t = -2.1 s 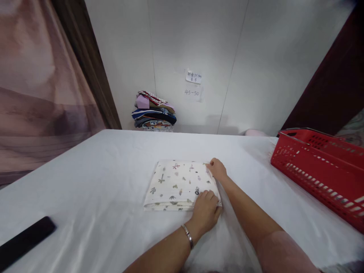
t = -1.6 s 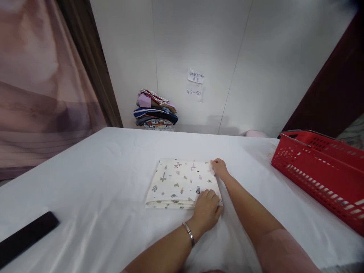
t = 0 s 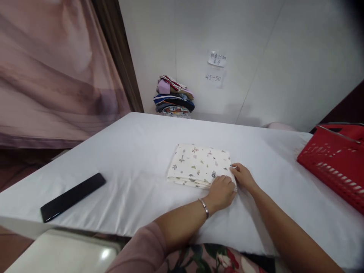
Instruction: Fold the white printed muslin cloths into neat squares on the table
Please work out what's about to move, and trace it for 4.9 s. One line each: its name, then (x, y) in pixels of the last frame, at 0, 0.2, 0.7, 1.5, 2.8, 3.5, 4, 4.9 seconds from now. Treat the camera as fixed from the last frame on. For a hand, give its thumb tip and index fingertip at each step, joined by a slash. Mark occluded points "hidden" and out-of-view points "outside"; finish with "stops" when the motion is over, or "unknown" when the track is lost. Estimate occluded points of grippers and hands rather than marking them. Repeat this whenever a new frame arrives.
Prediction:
left hand: (236, 192)/(233, 190) (236, 192)/(233, 191) (210, 187)/(213, 189) (195, 178)/(196, 180) (201, 182)/(202, 180) (202, 180)/(202, 179) (202, 180)/(205, 181) (195, 180)/(197, 179)
right hand: (231, 168)/(231, 167) (233, 168)/(231, 164) (225, 181)/(223, 180) (223, 185)/(220, 184) (223, 184)/(219, 183) (224, 183)/(219, 181) (224, 183)/(219, 180) (220, 185)/(216, 185)

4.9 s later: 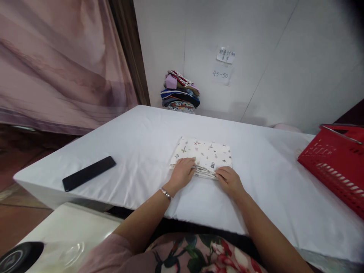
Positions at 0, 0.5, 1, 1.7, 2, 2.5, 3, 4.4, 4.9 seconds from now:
left hand: (195, 168)/(197, 167) (185, 166)/(188, 165) (187, 167)/(191, 167) (180, 167)/(183, 165) (176, 166)/(180, 163) (173, 166)/(178, 164) (170, 167)/(173, 162) (199, 180)/(203, 166) (193, 176)/(197, 164)
right hand: (218, 175)/(214, 174) (218, 175)/(215, 174) (218, 174)/(215, 173) (218, 175)/(215, 173) (218, 175)/(215, 173) (218, 175)/(215, 173) (218, 175)/(215, 173) (218, 177)/(212, 172) (201, 184)/(198, 170)

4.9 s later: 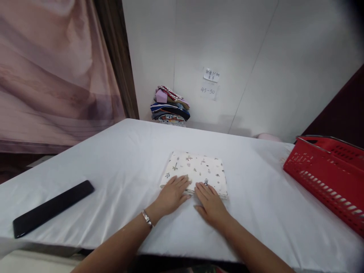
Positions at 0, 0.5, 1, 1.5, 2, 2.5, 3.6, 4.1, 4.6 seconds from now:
folded white printed muslin cloth: (195, 173) (194, 173) (196, 173) (195, 178) (196, 180) (196, 179) (194, 178) (196, 179) (197, 180)
left hand: (188, 196)/(191, 183) (180, 177)/(180, 170) (178, 176)/(177, 167) (170, 172)/(167, 164) (169, 171)/(165, 167) (175, 159)/(171, 156) (190, 197)/(191, 187) (184, 198)/(185, 194) unknown
right hand: (196, 205)/(193, 189) (209, 179)/(210, 168) (212, 179)/(214, 170) (213, 190)/(215, 180) (216, 170)/(218, 163) (221, 183)/(223, 179) (209, 177)/(210, 168) (205, 208)/(199, 198) (201, 219)/(198, 200)

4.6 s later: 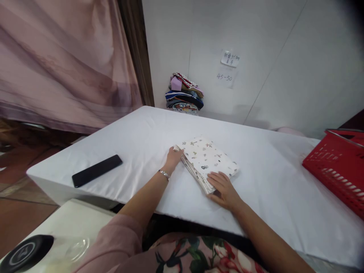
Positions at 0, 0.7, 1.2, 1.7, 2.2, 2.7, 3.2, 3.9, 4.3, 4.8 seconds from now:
right hand: (208, 195)/(206, 179) (211, 185)/(206, 176) (205, 181)/(201, 178) (204, 183)/(201, 179) (204, 181)/(201, 181) (206, 179)/(203, 179) (204, 184)/(202, 181) (205, 183)/(201, 181) (202, 187)/(200, 180) (205, 182)/(202, 178)

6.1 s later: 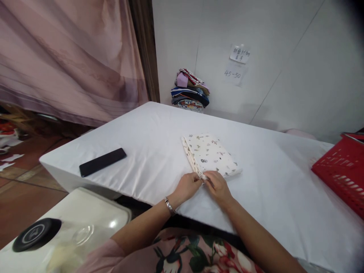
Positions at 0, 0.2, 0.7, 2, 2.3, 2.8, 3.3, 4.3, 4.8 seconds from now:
left hand: (201, 180)/(201, 185) (200, 182)/(201, 185) (201, 181)/(200, 185) (211, 163)/(208, 153) (208, 164)/(207, 155) (198, 185)/(204, 173) (199, 185)/(202, 178) (201, 183)/(202, 182) (201, 182)/(202, 180)
right hand: (207, 180)/(203, 174) (206, 181)/(202, 176) (205, 184)/(201, 174) (203, 183)/(198, 178) (202, 182)/(197, 179) (203, 183)/(198, 177) (210, 182)/(205, 174) (227, 161)/(232, 155) (211, 165)/(211, 154)

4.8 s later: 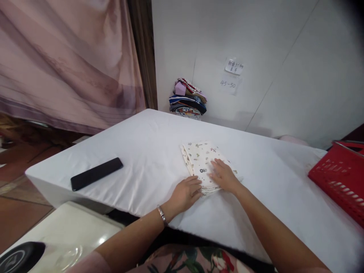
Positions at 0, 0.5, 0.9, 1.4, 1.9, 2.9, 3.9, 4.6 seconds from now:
folded white printed muslin cloth: (209, 167) (209, 167) (209, 167) (210, 166) (211, 166) (210, 165) (210, 158) (212, 157)
left hand: (202, 194)/(203, 191) (202, 194)/(203, 190) (202, 195)/(204, 190) (203, 194)/(207, 188) (197, 173)/(198, 173) (192, 149)/(187, 145) (216, 170)/(217, 164) (228, 180)/(230, 178)
right hand: (211, 174)/(211, 163) (210, 175)/(210, 164) (212, 172)/(213, 164) (204, 201)/(201, 187) (204, 195)/(200, 184) (204, 196)/(198, 188) (231, 185)/(225, 175) (240, 181)/(236, 176)

